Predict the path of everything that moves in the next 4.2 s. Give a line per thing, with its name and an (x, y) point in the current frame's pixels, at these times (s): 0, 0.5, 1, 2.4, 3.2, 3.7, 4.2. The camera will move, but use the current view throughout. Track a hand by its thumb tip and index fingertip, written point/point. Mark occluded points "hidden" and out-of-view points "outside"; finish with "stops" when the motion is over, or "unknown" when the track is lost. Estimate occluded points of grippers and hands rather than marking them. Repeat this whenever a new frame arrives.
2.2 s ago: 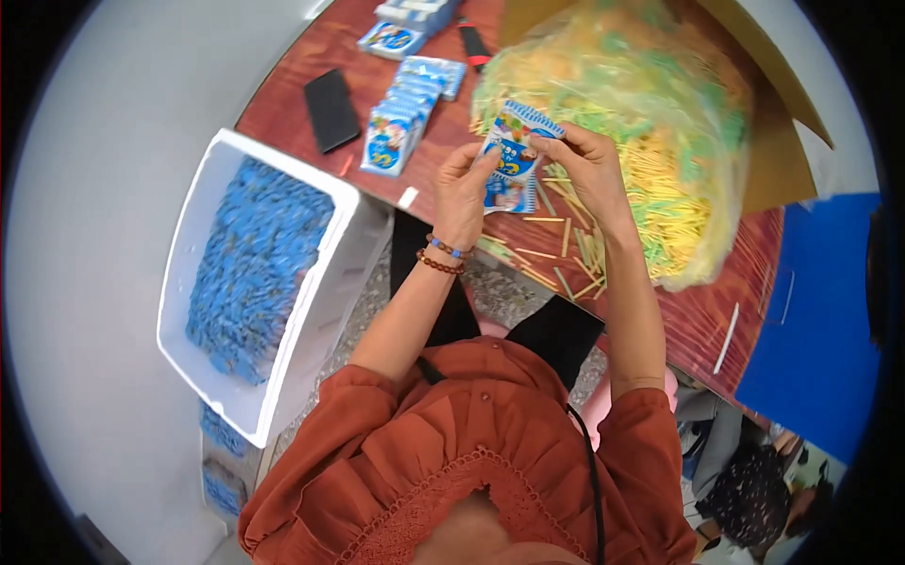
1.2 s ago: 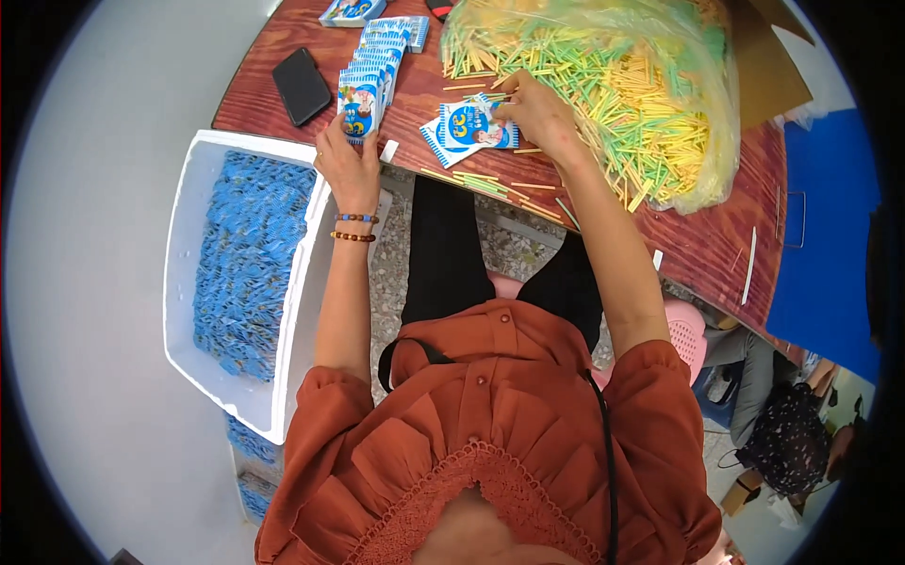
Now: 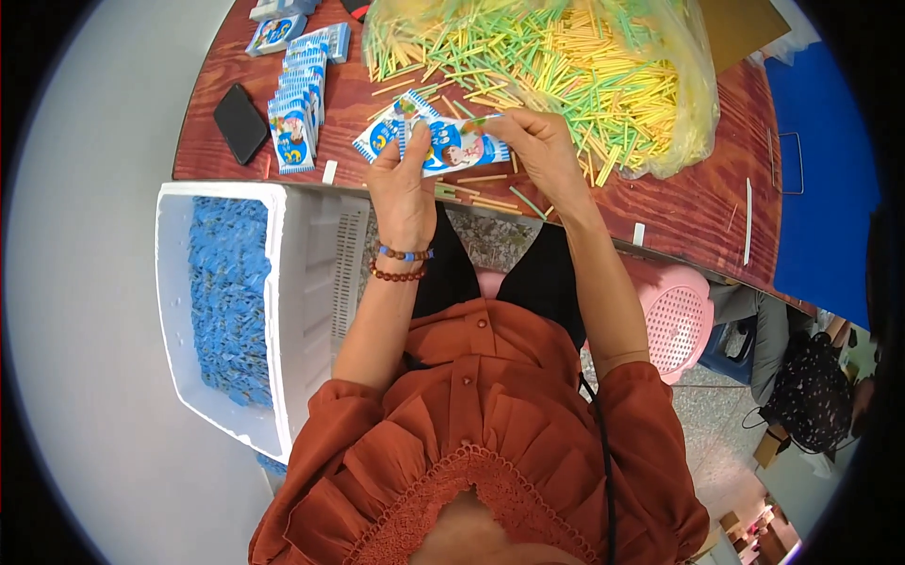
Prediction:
blue and white candy packet: (455, 144) (480, 150) (491, 163) (467, 158) (473, 160) (476, 128) (499, 130)
bunch of yellow candy sticks: hidden hidden hidden hidden (636, 48) (642, 79) (642, 84)
left hand: (419, 132)/(424, 124) (437, 129)/(450, 130) (444, 142)/(469, 143) (423, 142)/(447, 145) (430, 145)/(452, 147) (436, 120)/(460, 124) (462, 121)/(483, 125)
right hand: (489, 126)/(480, 134) (490, 187)/(480, 151) (504, 189)/(488, 167) (611, 76)/(608, 62) (633, 59)/(633, 45) (630, 69)/(629, 77) (643, 67)/(632, 73)

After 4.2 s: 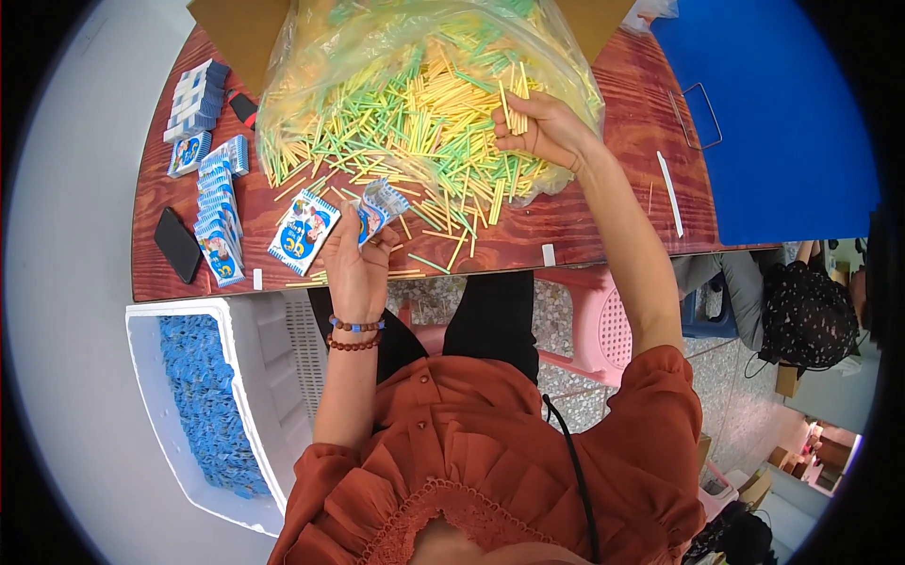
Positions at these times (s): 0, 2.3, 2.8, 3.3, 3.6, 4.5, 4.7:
blue and white candy packet: (376, 210) (354, 209) (339, 216) (337, 221) (334, 221) (330, 210) (339, 187)
left hand: (348, 209)/(367, 207) (329, 211)/(347, 203) (305, 227)/(323, 217) (313, 223)/(330, 213) (312, 224)/(328, 209) (316, 221)/(325, 200) (303, 229)/(308, 211)
right hand: (511, 91)/(504, 101) (383, 178)/(366, 148) (408, 209)/(420, 205) (367, 196)/(369, 191) (364, 199)/(359, 190) (360, 206)/(359, 197) (378, 187)/(371, 180)

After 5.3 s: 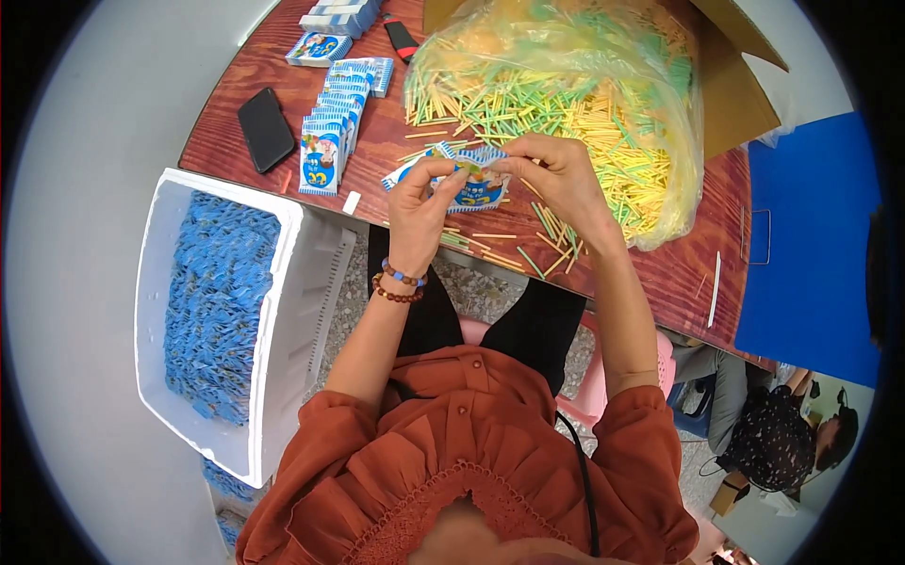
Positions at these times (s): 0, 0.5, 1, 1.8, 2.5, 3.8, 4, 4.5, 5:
blue and white candy packet: (475, 181) (351, 170) (319, 170) stops
blue and white candy packet: (410, 172) (410, 172) (410, 172) (431, 166) (440, 143) (491, 234) (491, 215) (495, 212) (482, 210)
left hand: (458, 180)/(458, 166) (330, 176)/(319, 166) (337, 196)/(313, 180) (385, 187)/(369, 169) (411, 163)/(394, 143) (465, 216)/(475, 219) (459, 202)/(474, 209) (459, 197)/(478, 203) (452, 200)/(470, 200)
right hand: (507, 169)/(500, 166) (376, 148)/(371, 148) (393, 130)/(402, 123) (467, 155)/(475, 158) (472, 140)/(464, 137) (539, 234)/(526, 239) (625, 176)/(618, 176) (606, 141)/(604, 133) (605, 140)/(606, 131)

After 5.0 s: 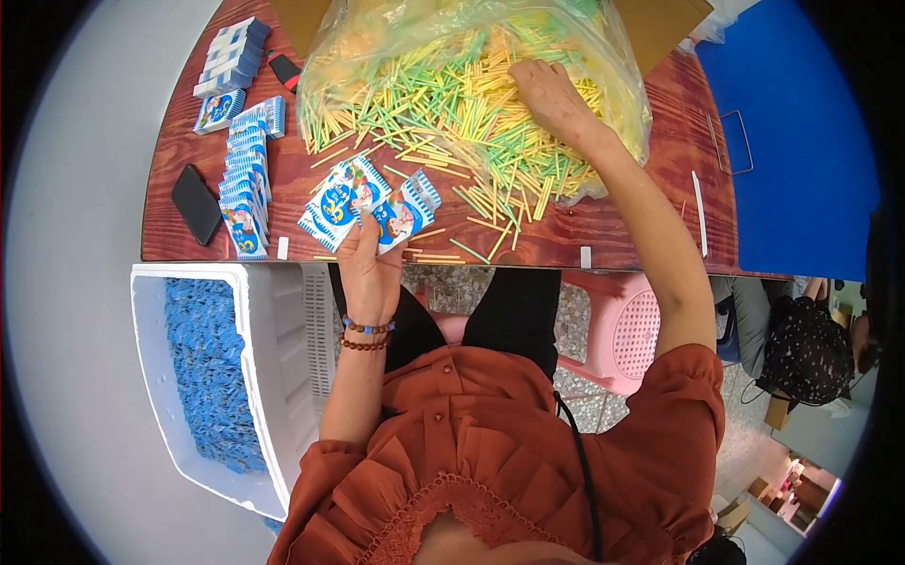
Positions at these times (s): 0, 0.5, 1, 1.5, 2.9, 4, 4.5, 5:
blue and white candy packet: (400, 213) (401, 206) (428, 190) (419, 196) (360, 143) (239, 231) stops
blue and white candy packet: (344, 199) (344, 199) (344, 199) (344, 199) (344, 199) (345, 201) (358, 171) (353, 186)
bunch of yellow candy sticks: hidden (559, 51) (525, 130) (477, 157) hidden hidden hidden hidden
left hand: (365, 215)/(385, 208) (368, 214)/(385, 204) (390, 196)/(413, 191) (381, 201)/(395, 195) (336, 175)/(345, 148) (259, 246)/(235, 240) (295, 224)/(260, 213) (335, 189)/(322, 182)
right hand: (524, 90)/(522, 79) (550, 51)/(536, 47) (535, 111)/(516, 101) (476, 145)/(459, 135) (389, 135)/(379, 132) (346, 159)/(359, 139) (375, 143)/(386, 144) (365, 159)/(368, 156)

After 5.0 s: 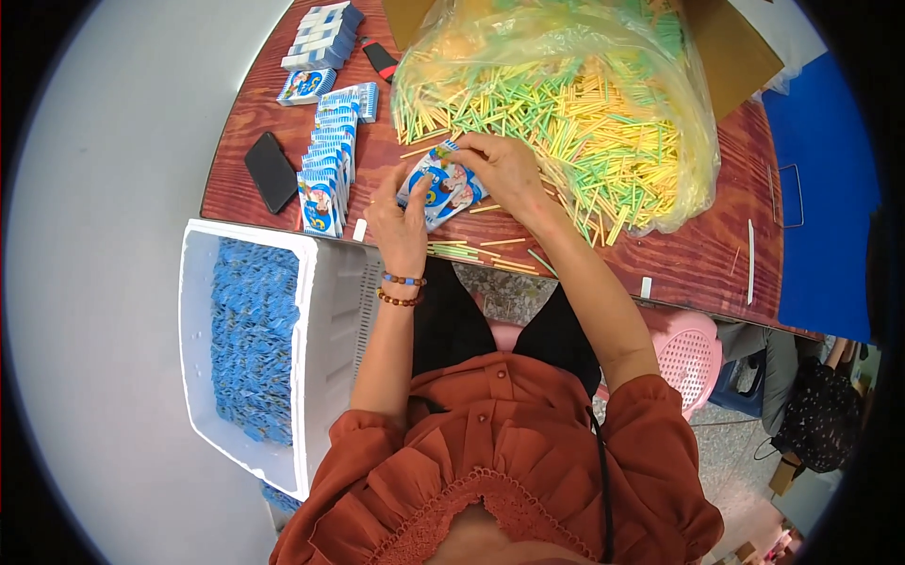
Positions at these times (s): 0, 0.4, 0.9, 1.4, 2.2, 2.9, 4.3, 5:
blue and white candy packet: (440, 184) (442, 181) (467, 206) (479, 202) (482, 216) (487, 218) stops
left hand: (422, 183)/(410, 175) (425, 173)/(414, 162) (454, 197)/(454, 187) (456, 194)/(468, 189) (460, 207)/(477, 220) stops
right hand: (456, 160)/(458, 157) (475, 163)/(468, 164) (505, 192)/(512, 200) (540, 205)/(533, 192) (617, 157)/(612, 149) (622, 149)/(617, 137) (600, 106)/(606, 97) (601, 112)/(595, 102)

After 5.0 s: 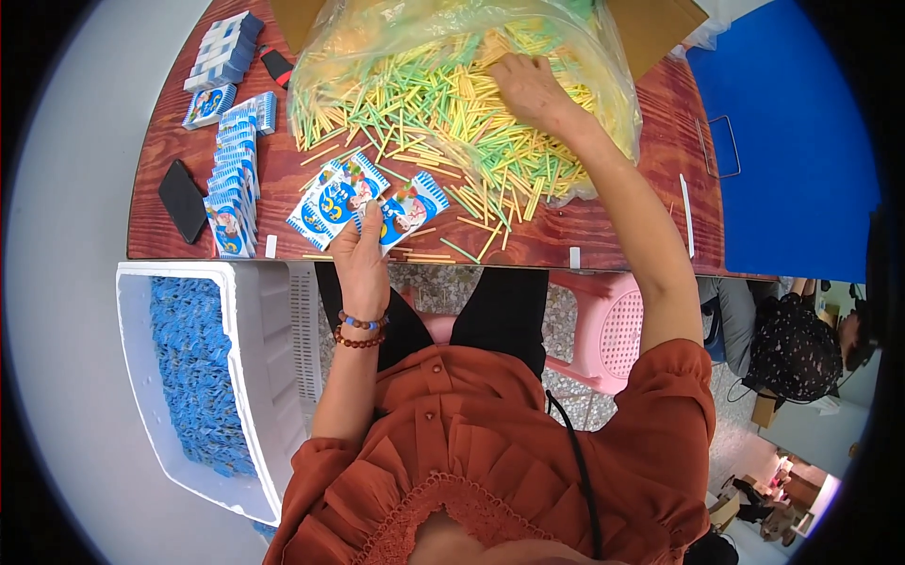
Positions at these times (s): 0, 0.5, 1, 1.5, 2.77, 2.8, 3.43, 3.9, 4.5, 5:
blue and white candy packet: (407, 210) (408, 211) (403, 211) (414, 210) (420, 197) (420, 196) (458, 194) (536, 198) (584, 184) (629, 137)
bunch of yellow candy sticks: hidden (533, 56) (557, 55) (550, 72) (493, 155) (493, 155) (524, 122) (582, 128) (641, 178) (630, 196)
left hand: (368, 205)/(384, 210) (370, 204)/(386, 204) (366, 208)/(380, 207) (378, 206)/(394, 204) (378, 189)/(398, 202) (378, 189)/(397, 202) (426, 162)/(447, 166) (520, 167)/(522, 176) (581, 140)/(577, 151) (624, 115)/(623, 122)
right hand: (507, 85)/(501, 75) (522, 60)/(511, 63) (535, 58)/(522, 53) (524, 77)/(515, 75) (499, 142)/(489, 128) (498, 144)/(487, 130) (552, 96)/(536, 90) (601, 110)/(597, 105) (650, 166)/(641, 156) (632, 189)/(630, 173)

